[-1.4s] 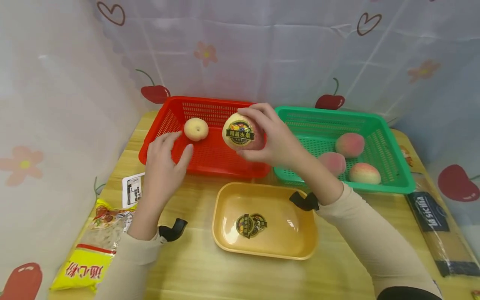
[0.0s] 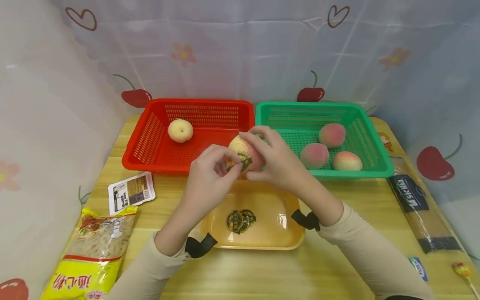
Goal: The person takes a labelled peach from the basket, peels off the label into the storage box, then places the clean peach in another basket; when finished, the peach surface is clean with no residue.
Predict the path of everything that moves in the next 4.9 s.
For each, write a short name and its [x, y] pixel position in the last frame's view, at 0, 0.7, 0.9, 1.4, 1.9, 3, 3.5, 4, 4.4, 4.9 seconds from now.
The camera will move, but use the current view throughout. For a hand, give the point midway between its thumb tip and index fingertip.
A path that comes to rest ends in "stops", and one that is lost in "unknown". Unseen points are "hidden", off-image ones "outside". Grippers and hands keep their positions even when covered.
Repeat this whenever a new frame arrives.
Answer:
speckled pink and yellow peach: [247, 152] [279, 157] [284, 160] [286, 165] [299, 154] [300, 134] stops
round dark fruit label: [241, 163] [256, 209] [256, 217] [261, 222] [256, 222] stops
left hand: [242, 165] [262, 209] [264, 221] [263, 217] [264, 195] unknown
right hand: [243, 155] [274, 156] [279, 159] [282, 165] [299, 151] [300, 129] [301, 128] [291, 124] [243, 117] [201, 115]

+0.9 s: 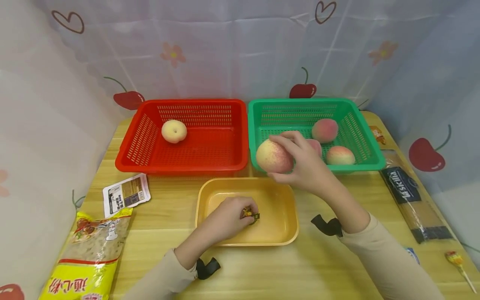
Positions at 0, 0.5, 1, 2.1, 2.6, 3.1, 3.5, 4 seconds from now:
speckled pink and yellow peach: [275, 157] [278, 162] [290, 150] [293, 131] stops
left hand: [258, 218] [257, 214] [257, 192] unknown
right hand: [270, 156] [275, 161] [291, 148] [293, 126] [293, 125] [283, 121] [234, 115] [193, 115]

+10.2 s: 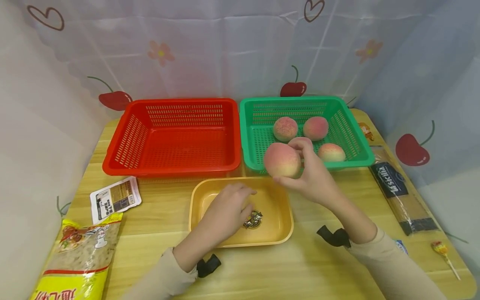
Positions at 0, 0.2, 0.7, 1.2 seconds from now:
pale yellow peach with pink tip: [283, 161] [285, 150] [267, 138] [264, 144]
left hand: [256, 199] [250, 177] [251, 157] unknown
right hand: [284, 161] [283, 149] [266, 139] [265, 141]

